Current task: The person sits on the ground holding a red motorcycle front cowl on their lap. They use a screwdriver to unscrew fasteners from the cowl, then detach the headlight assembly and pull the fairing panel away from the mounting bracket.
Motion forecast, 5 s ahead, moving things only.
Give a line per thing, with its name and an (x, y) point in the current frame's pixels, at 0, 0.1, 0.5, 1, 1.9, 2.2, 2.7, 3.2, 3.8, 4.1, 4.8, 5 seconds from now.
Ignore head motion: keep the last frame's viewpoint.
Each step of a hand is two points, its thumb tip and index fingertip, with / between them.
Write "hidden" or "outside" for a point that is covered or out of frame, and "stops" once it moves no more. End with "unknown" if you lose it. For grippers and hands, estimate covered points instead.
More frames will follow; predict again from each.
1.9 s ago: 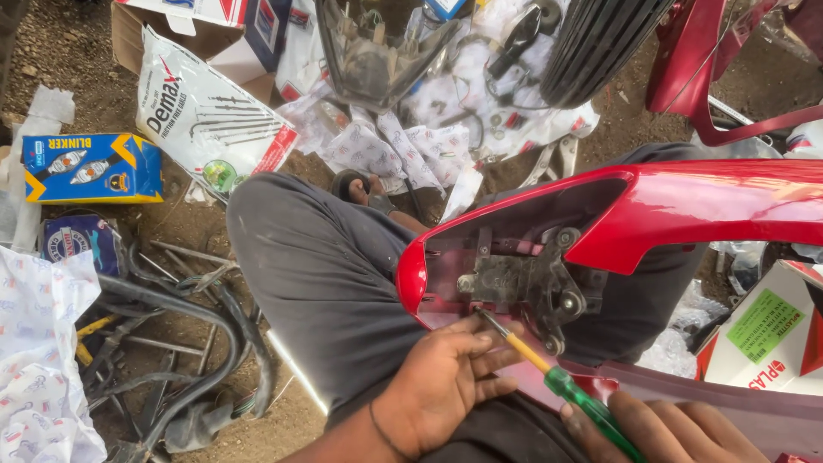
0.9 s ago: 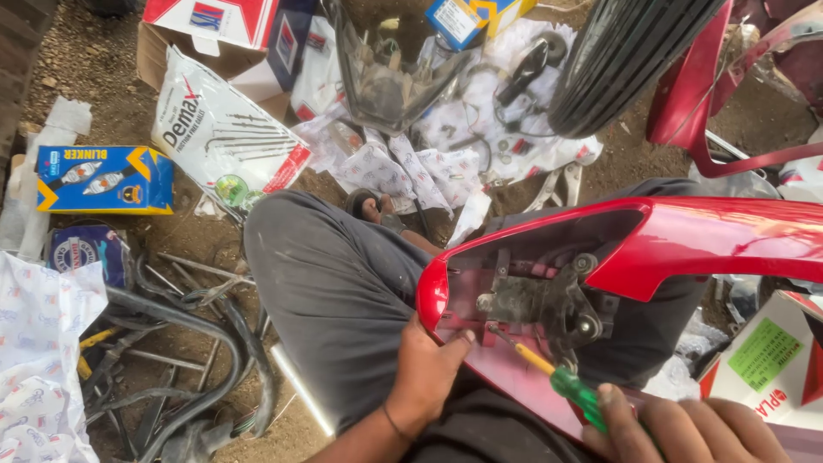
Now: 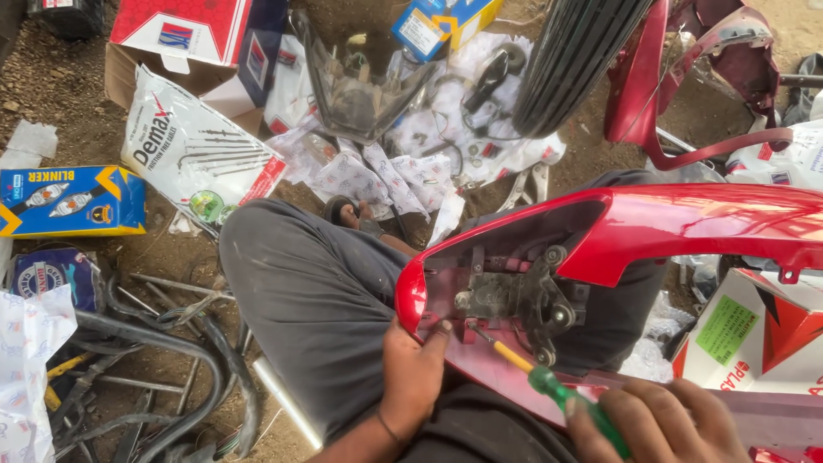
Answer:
green-handled screwdriver with yellow shaft: (536, 373) (537, 374) (539, 371) (550, 376) (549, 378) (544, 370) (546, 365) (536, 364) (539, 364) (543, 354) stops
glossy red motorcycle cowl with metal bracket: (599, 255) (600, 256) (603, 256) (619, 261) (608, 262) (612, 256) (605, 257) (595, 254) stops
left hand: (449, 323)/(441, 310) (449, 323)/(441, 307) (451, 324)/(444, 311) (453, 320)/(446, 314) (455, 318)/(448, 305) (452, 318)/(445, 312) (455, 322)/(448, 312) (450, 321)/(443, 315) (451, 325)/(443, 316) (456, 329)/(454, 309) (463, 330)/(463, 311) (461, 328)/(461, 316)
right hand: (590, 425)/(581, 401) (590, 416)/(590, 394) (588, 431)/(584, 398) (604, 443)/(582, 393) (571, 437)/(580, 382) (591, 432)/(586, 395) (588, 432)/(579, 393) (577, 425)/(568, 391) (565, 427)/(570, 362) (579, 410)/(571, 375) (572, 410)/(583, 359) (581, 421)/(580, 382)

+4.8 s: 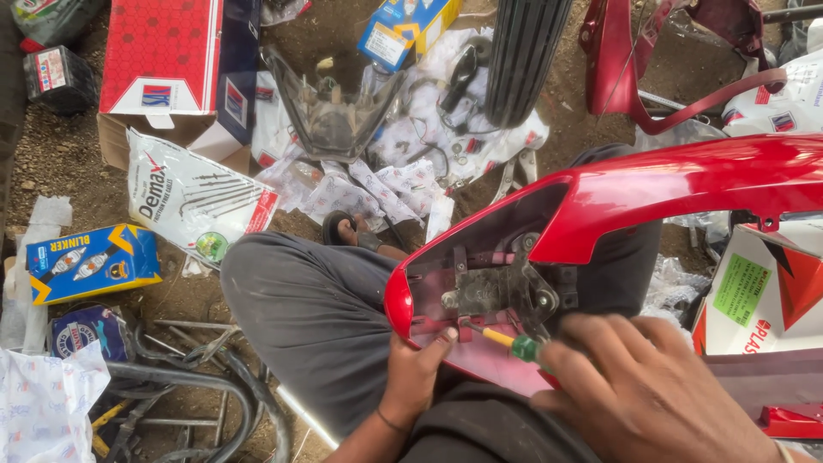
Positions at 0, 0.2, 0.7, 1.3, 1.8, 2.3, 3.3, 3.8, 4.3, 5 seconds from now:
green-handled screwdriver with yellow shaft: (518, 345) (516, 349) (517, 351) (511, 351) (518, 349) (533, 364) (543, 344) (548, 346) (549, 350) (556, 354)
glossy red motorcycle cowl with metal bracket: (572, 235) (569, 234) (566, 233) (563, 234) (573, 233) (592, 245) (600, 231) (592, 232) (593, 233) (607, 233)
left hand: (450, 332)/(448, 313) (449, 331)/(448, 319) (443, 327)/(445, 311) (436, 324)/(441, 306) (440, 328)/(440, 313) (450, 327)/(447, 314) (457, 315)/(453, 310) stops
right hand: (555, 398)/(559, 345) (562, 408)/(554, 370) (559, 400)/(553, 363) (527, 394)/(545, 349) (563, 395)/(551, 352) (592, 421)/(547, 369) (583, 375)/(552, 343) (572, 366)/(550, 334) (566, 365)/(552, 335) (566, 374)/(557, 344)

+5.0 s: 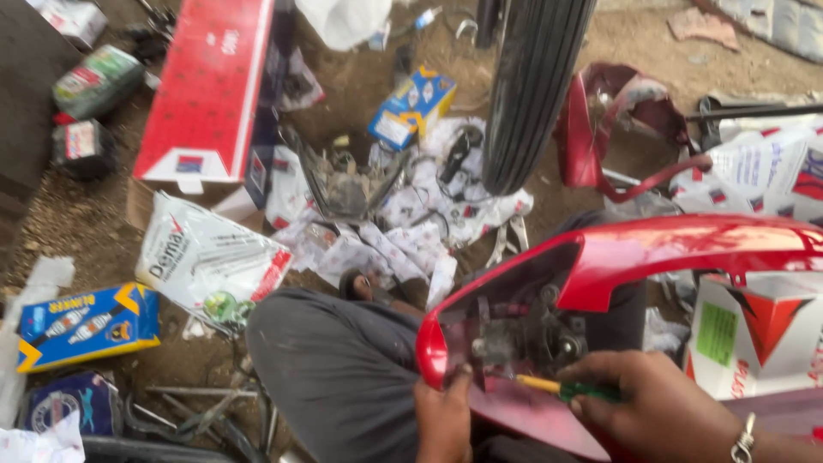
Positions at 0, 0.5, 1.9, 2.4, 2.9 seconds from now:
green-handled screwdriver with yellow shaft: (563, 388) (557, 389) (420, 190) stops
glossy red motorcycle cowl with metal bracket: (592, 282) (587, 284) hidden (569, 266) (580, 261)
right hand: (574, 407)/(562, 382) (569, 408)/(567, 388) (425, 213)/(435, 198) (597, 318)/(552, 241) (618, 258)/(581, 214)

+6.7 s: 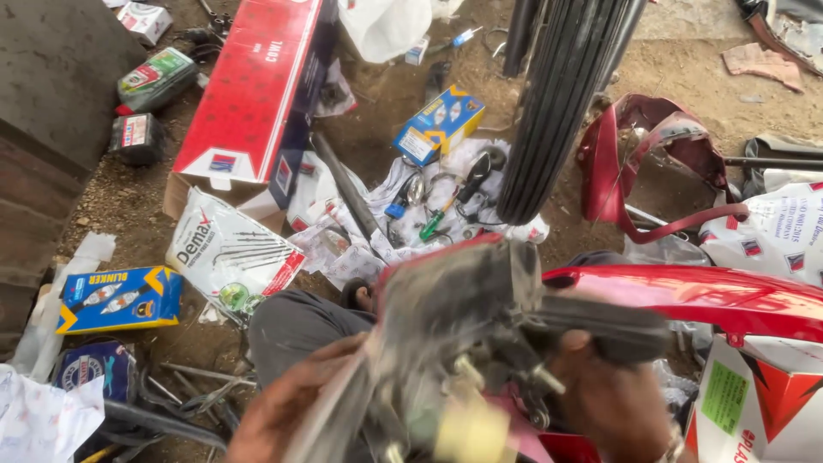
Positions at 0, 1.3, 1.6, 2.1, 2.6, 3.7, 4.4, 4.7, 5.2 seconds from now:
lamp assembly with clear and red lens: (444, 354) (524, 377) (523, 375) (474, 393) (526, 380) (489, 400) (499, 352) (497, 337) (492, 329)
right hand: (560, 333)/(549, 309) (571, 455)/(552, 419) outside/(537, 431) outside outside/(559, 458) (583, 459)/(562, 414) (516, 396)/(520, 381) (519, 392)/(514, 374) (526, 376)/(513, 375)

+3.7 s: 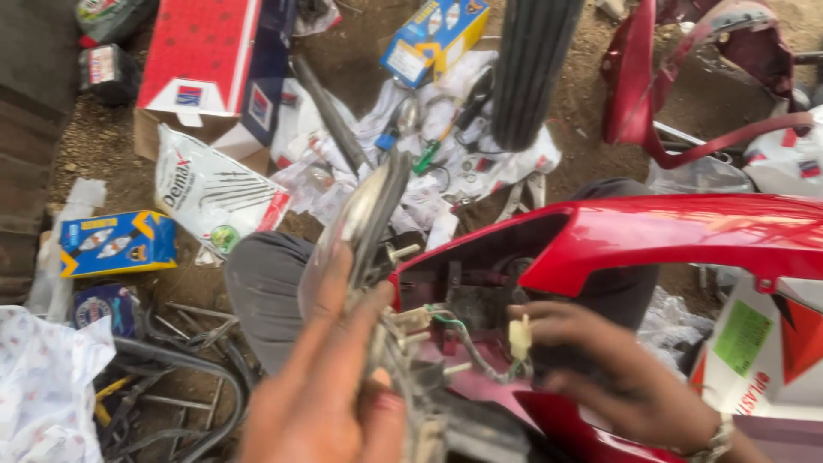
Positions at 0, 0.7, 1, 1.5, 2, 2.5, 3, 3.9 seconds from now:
glossy red motorcycle cowl with metal bracket: (563, 262) (563, 262) (563, 262) (563, 262) (563, 262) (563, 262) (563, 262) (583, 241)
lamp assembly with clear and red lens: (379, 334) (418, 287) (415, 274) (408, 265) (424, 262) (438, 260) (455, 262) (460, 255)
left hand: (380, 389)/(384, 301) (484, 330)/(475, 284) (472, 325)/(468, 270) (475, 301)/(471, 245) (489, 307)/(487, 249) (521, 322)/(518, 259) (545, 313)/(545, 245) (566, 283)/(551, 267)
right hand: (549, 387)/(529, 343) (491, 326)/(500, 311) (496, 322)/(494, 305) (502, 306)/(491, 305) (503, 314)/(513, 306) (510, 309)/(502, 294) (545, 299)/(532, 307) (548, 310)/(547, 308)

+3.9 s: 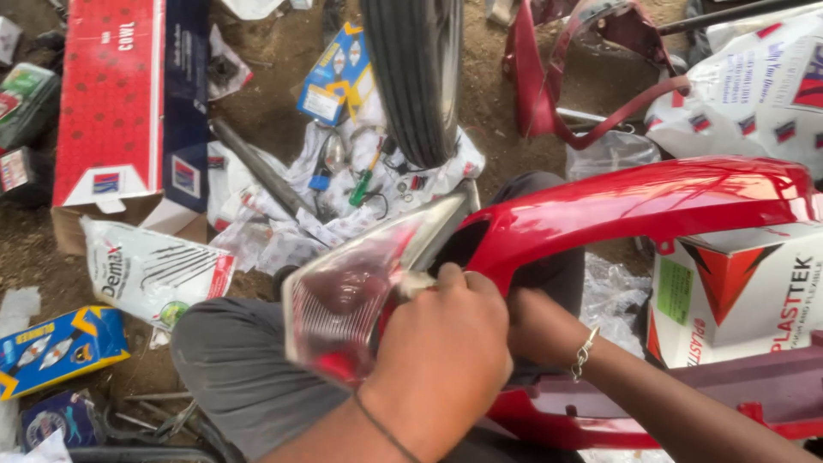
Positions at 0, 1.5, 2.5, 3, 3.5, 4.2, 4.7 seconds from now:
glossy red motorcycle cowl with metal bracket: (499, 260) (486, 254) (517, 271) (504, 268) (468, 244) (497, 161) (488, 214)
lamp assembly with clear and red lens: (373, 309) (392, 330) (409, 351) (397, 358) (380, 375) (471, 308) (550, 361)
left hand: (477, 313)/(462, 299) (341, 283)/(333, 259) (549, 238)/(546, 200) (531, 278)/(573, 172) (488, 241)/(479, 135) (522, 153)/(488, 42) (509, 193)/(432, 118)
right hand: (494, 328)/(495, 326) (475, 414)/(492, 336) (483, 396)/(515, 331) (454, 396)/(481, 335) (433, 384)/(432, 301) (527, 285)/(517, 208) (609, 327)/(572, 268)

